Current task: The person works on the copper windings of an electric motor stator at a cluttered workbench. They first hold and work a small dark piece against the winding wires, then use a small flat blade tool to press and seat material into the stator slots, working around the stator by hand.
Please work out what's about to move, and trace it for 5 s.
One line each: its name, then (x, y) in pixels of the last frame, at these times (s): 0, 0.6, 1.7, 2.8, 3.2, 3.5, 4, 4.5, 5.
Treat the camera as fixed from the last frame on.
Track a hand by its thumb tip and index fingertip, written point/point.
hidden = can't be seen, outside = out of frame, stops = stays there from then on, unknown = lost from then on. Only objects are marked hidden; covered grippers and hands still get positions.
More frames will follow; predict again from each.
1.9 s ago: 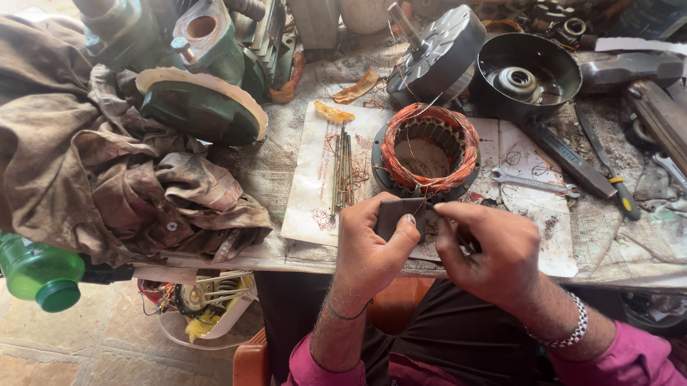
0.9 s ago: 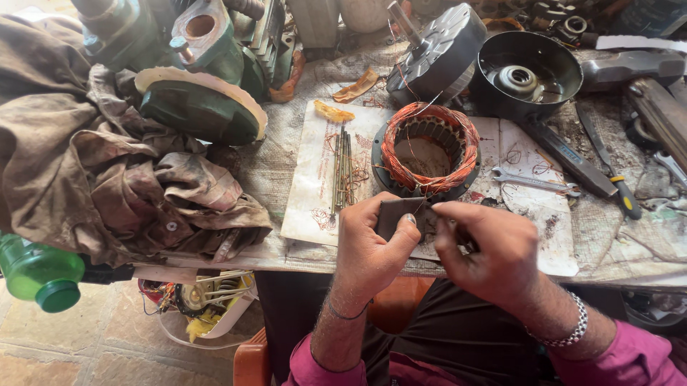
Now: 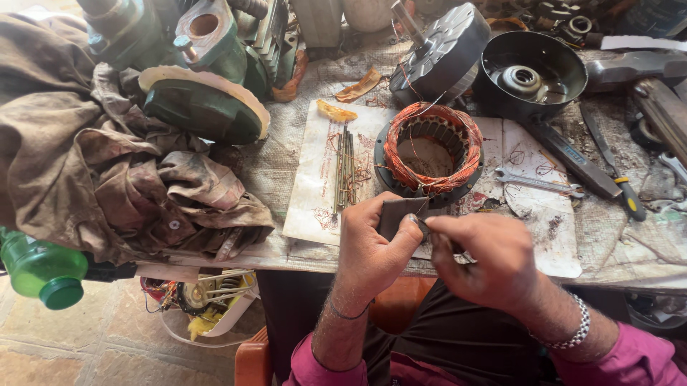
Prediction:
small flat metal blade tool: (433, 232) (435, 228) (449, 224) (446, 226) (437, 229) (444, 225) stops
right hand: (435, 235)/(433, 222) (437, 229)/(435, 215) (445, 218)/(446, 204) (440, 223)/(440, 209) (436, 226)/(437, 213) (441, 224)/(441, 209) stops

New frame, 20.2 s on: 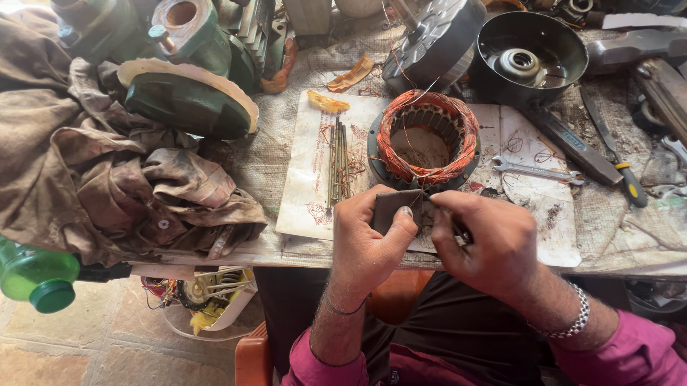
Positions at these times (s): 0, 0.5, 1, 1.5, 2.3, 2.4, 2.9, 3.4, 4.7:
small flat metal blade tool: (444, 213) (435, 216) (429, 219) (429, 221) (442, 215) (448, 215) (447, 215) (444, 216) (439, 216)
right hand: (440, 212)/(441, 196) (435, 217)/(433, 203) (431, 224)/(430, 208) (431, 226)/(429, 212) (439, 212)/(438, 200) (442, 211)/(442, 199) (443, 210)/(443, 199) (441, 215)/(438, 201) (436, 215)/(434, 201)

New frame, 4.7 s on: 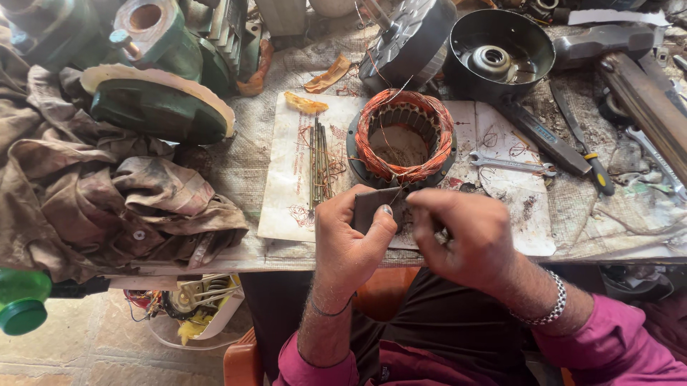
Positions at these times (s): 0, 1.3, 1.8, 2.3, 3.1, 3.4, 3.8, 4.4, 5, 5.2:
small dark flat rectangular piece: (376, 208) (378, 209) (379, 209) (384, 209) (376, 199) (376, 188) (381, 190) (381, 202) (381, 207) (382, 207)
small flat metal blade tool: (421, 212) (419, 215) (417, 217) (447, 192) (436, 145) (419, 135) (406, 140) (421, 133) (429, 171) (420, 170)
left hand: (389, 208)/(386, 211) (390, 209)/(389, 211) (393, 210)/(390, 211) (398, 210)/(392, 212) (387, 197)/(387, 198) (383, 185)/(384, 176) (393, 188)/(388, 177) (394, 195)/(390, 195) (394, 201)/(390, 202) (397, 199)/(391, 202)
right hand: (418, 212)/(415, 198) (418, 214)/(416, 202) (423, 219)/(420, 207) (448, 199)/(467, 175) (435, 170)/(427, 164) (414, 173)/(413, 160) (418, 184)/(417, 166) (423, 182)/(422, 162) (422, 191)/(421, 186) (415, 187)/(410, 180)

